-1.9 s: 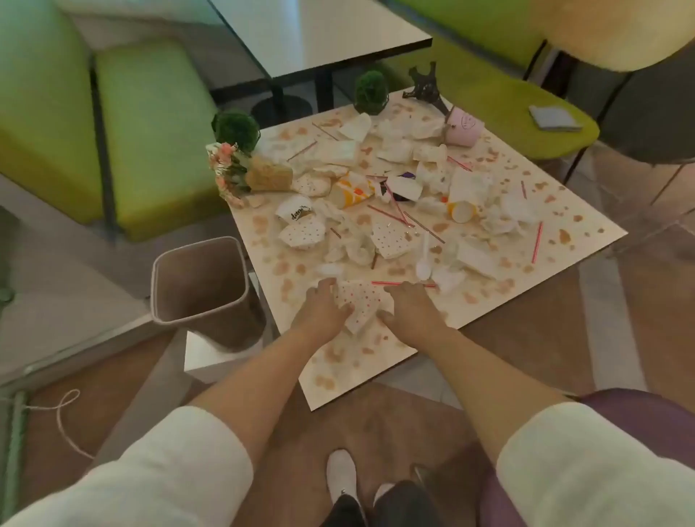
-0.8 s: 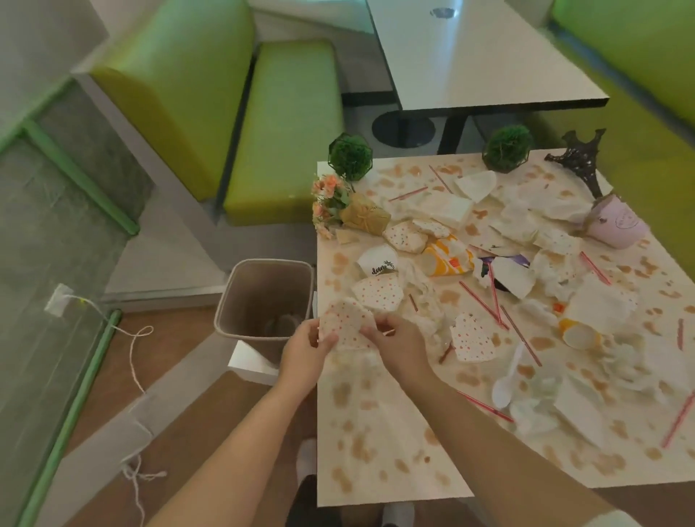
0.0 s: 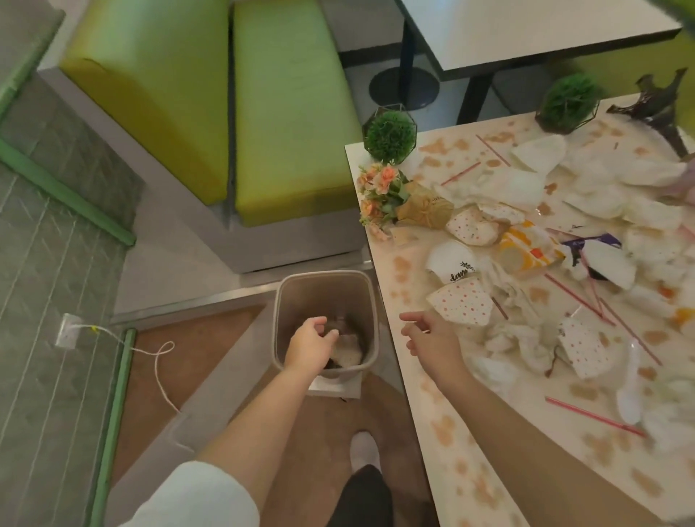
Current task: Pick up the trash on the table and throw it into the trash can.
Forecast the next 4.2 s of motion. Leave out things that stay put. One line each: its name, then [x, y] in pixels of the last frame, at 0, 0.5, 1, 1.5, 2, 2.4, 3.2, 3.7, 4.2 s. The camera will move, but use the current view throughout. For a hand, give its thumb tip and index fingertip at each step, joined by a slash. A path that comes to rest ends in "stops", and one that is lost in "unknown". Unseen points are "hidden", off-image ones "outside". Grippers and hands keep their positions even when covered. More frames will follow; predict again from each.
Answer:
flattened polka-dot paper cup: [462, 302] [462, 302] [462, 301] [423, 314] [332, 320] hidden hidden hidden hidden
white paper cup with black print: [452, 262] [452, 262] [452, 262] [452, 262] [452, 262] [452, 262] [449, 262] [415, 261] [325, 318]
left hand: [334, 328]/[325, 318] [428, 302]/[421, 302] [464, 305]/[432, 291] [417, 322]/[402, 314] [323, 320]/[314, 318] [375, 296]/[375, 299] [446, 264]/[416, 261] [423, 265]/[392, 260] [339, 323]/[301, 323]
right hand: [410, 328]/[400, 317] [475, 310]/[467, 298] [489, 311]/[492, 298] [455, 325]/[450, 312] [424, 327]/[415, 320] [441, 303]/[436, 302] [469, 258]/[478, 253] [439, 262]/[432, 255] [397, 308]/[386, 300]

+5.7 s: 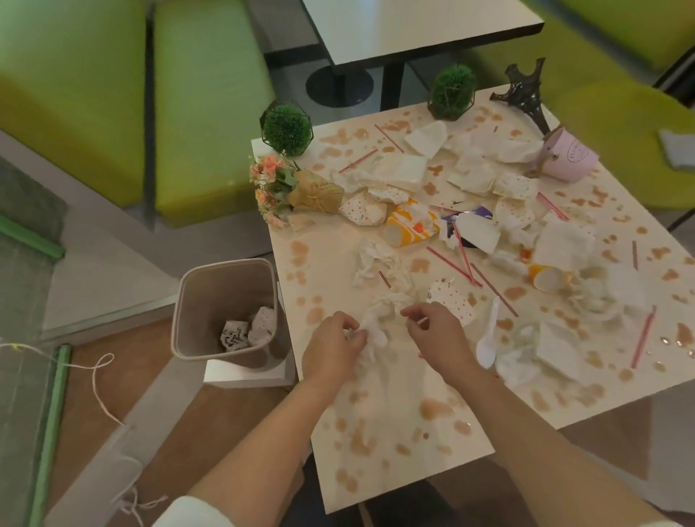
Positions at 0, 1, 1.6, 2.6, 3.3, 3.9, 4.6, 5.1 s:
crumpled white tissue: [371, 335] [274, 305] [211, 325] hidden hidden hidden hidden hidden
crumpled white tissue: [391, 304] [347, 296] [236, 311] hidden hidden hidden hidden hidden
red straw: [450, 366] [450, 366] [450, 366] [450, 366] [461, 372] [475, 374] [467, 369] [402, 317]
crumpled white tissue: [518, 368] [518, 368] [518, 368] [518, 368] [518, 368] [513, 371] [528, 362] [451, 312]
left hand: [364, 328]/[357, 326] [278, 295]/[277, 307] [192, 320]/[188, 314] [288, 295]/[289, 298] [438, 361]/[437, 365] [459, 372]/[457, 369] [438, 357]/[439, 353] [378, 337]/[386, 333]
right hand: [412, 318]/[402, 313] [347, 295]/[351, 285] [244, 304]/[242, 299] [322, 311]/[320, 306] [492, 379]/[484, 378] [516, 383]/[516, 371] [531, 373]/[533, 366] [459, 314]/[465, 315]

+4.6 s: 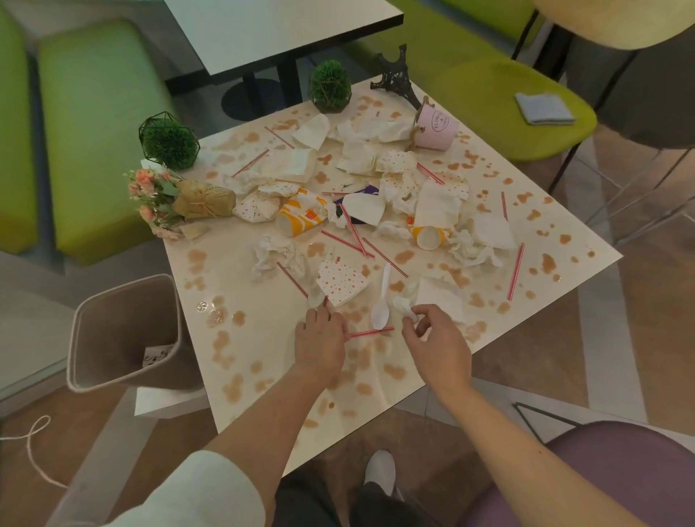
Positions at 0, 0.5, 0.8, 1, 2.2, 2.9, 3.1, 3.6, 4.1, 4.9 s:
red straw: [368, 332] [290, 297] [176, 299] [119, 318] hidden hidden hidden hidden hidden hidden
crumpled white tissue: [405, 310] [318, 278] [211, 291] [152, 303] hidden hidden hidden hidden hidden hidden
flattened polka-dot paper cup: [341, 281] [341, 281] [341, 281] [341, 281] [341, 281] [332, 279] [332, 273] [312, 267] [187, 296] hidden
left hand: [338, 327]/[341, 324] [269, 320]/[277, 314] [169, 323]/[172, 319] [115, 341]/[115, 333] [164, 307]/[170, 313] [290, 295]/[292, 303] [294, 295]/[297, 301] [292, 263]/[276, 263] [175, 289]/[165, 287] [142, 291]/[148, 292]
right hand: [407, 318]/[409, 312] [324, 278]/[330, 278] [214, 289]/[225, 284] [155, 306]/[164, 297] [199, 298]/[201, 303] [330, 306]/[336, 280] [342, 293]/[341, 281] [320, 251]/[328, 246] [208, 284]/[206, 286] [188, 280]/[178, 280]

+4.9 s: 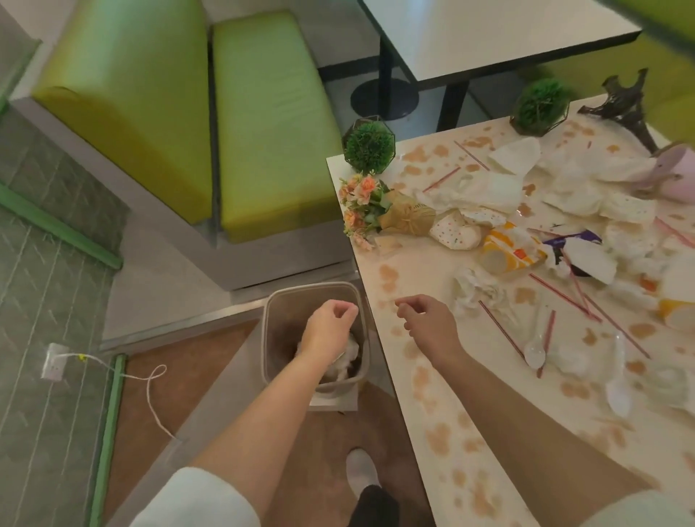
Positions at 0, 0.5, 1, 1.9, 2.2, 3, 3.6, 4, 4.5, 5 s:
crumpled stained tissue: [478, 290] [478, 290] [472, 290] [465, 295] [464, 294] [495, 309] [440, 318] [389, 336] [334, 356] [334, 356]
white plastic spoon: [536, 346] [536, 346] [536, 346] [536, 346] [536, 346] [536, 346] [533, 340] [461, 292] [356, 297] hidden
left hand: [352, 305]/[352, 305] [449, 296]/[445, 297] [477, 300]/[465, 287] [467, 281]/[483, 289] [460, 274]/[467, 291] [511, 285]/[521, 305] [476, 304]/[474, 321] [386, 301]/[393, 318] [328, 336]/[295, 330] [307, 323]/[310, 327]
right hand: [404, 306]/[394, 303] [493, 307]/[483, 299] [516, 315]/[501, 303] [492, 280]/[481, 271] [480, 307]/[478, 293] [542, 308]/[528, 304] [546, 329]/[542, 326] [475, 306]/[473, 303] [367, 317]/[369, 315] [341, 325]/[340, 319]

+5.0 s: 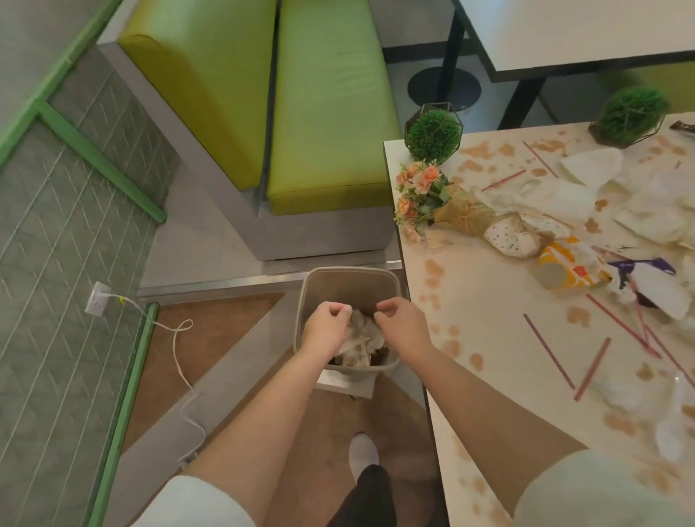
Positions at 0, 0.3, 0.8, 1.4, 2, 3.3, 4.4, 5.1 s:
dark red straw: [548, 351] [548, 351] [548, 351] [540, 349] [535, 333] [351, 343] hidden hidden
red straw: [593, 368] [593, 368] [593, 368] [600, 352] [593, 320] [367, 306] hidden hidden
small crumpled white tissue: [622, 391] [622, 391] [622, 391] [622, 391] [622, 391] [622, 391] [621, 416] outside
left hand: [345, 304]/[347, 309] [401, 302]/[403, 307] [540, 346]/[533, 350] [549, 352]/[526, 348] [533, 340]/[530, 344] [335, 303]/[337, 309] [537, 362]/[535, 366] [653, 375]/[645, 382]
right hand: [379, 312]/[378, 306] [443, 303]/[442, 321] [592, 354]/[587, 356] [623, 379]/[625, 381] [593, 341]/[600, 344] [372, 307]/[369, 304] [571, 408]/[565, 384] [676, 399]/[690, 388]

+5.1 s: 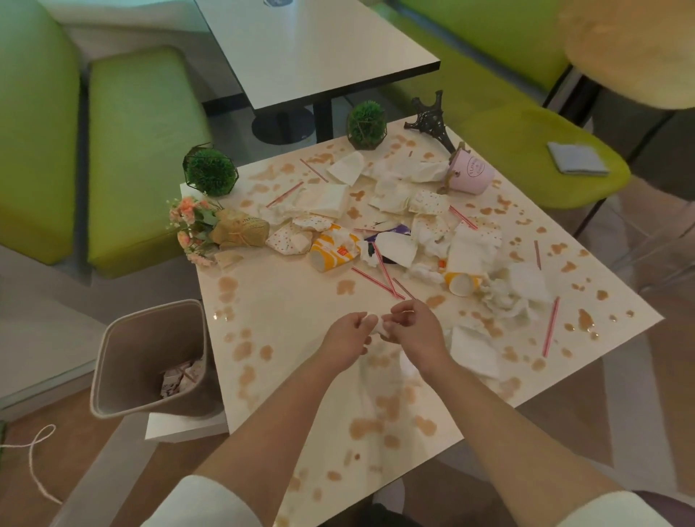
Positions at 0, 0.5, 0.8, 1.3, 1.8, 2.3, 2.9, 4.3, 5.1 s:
small crumpled white tissue: [379, 325] [374, 317] [361, 314] [235, 301] [163, 359] hidden hidden hidden hidden
white plastic spoon: [408, 362] [408, 362] [405, 353] [285, 294] [177, 320] hidden hidden hidden hidden
crushed orange-striped paper cup: [335, 249] [335, 249] [335, 249] [335, 249] [335, 249] [335, 249] [335, 249] [311, 256] [145, 353]
crumpled white tissue: hidden [369, 253] [369, 253] [369, 253] [369, 253] [369, 253] [369, 253] [329, 227] [188, 317]
left hand: [371, 314]/[377, 321] [372, 310]/[375, 324] [368, 310]/[364, 317] [243, 295]/[234, 295] [149, 333]/[138, 346] [155, 326]/[160, 331] [259, 274]/[261, 281] [301, 245]/[289, 254] [142, 345]/[114, 348]
right hand: [389, 326]/[393, 314] [419, 326]/[401, 323] [421, 333]/[405, 327] [301, 309]/[301, 305] [178, 337]/[185, 330] [179, 327]/[183, 328] [299, 268]/[297, 270] [323, 231]/[325, 219] [179, 313]/[191, 305]

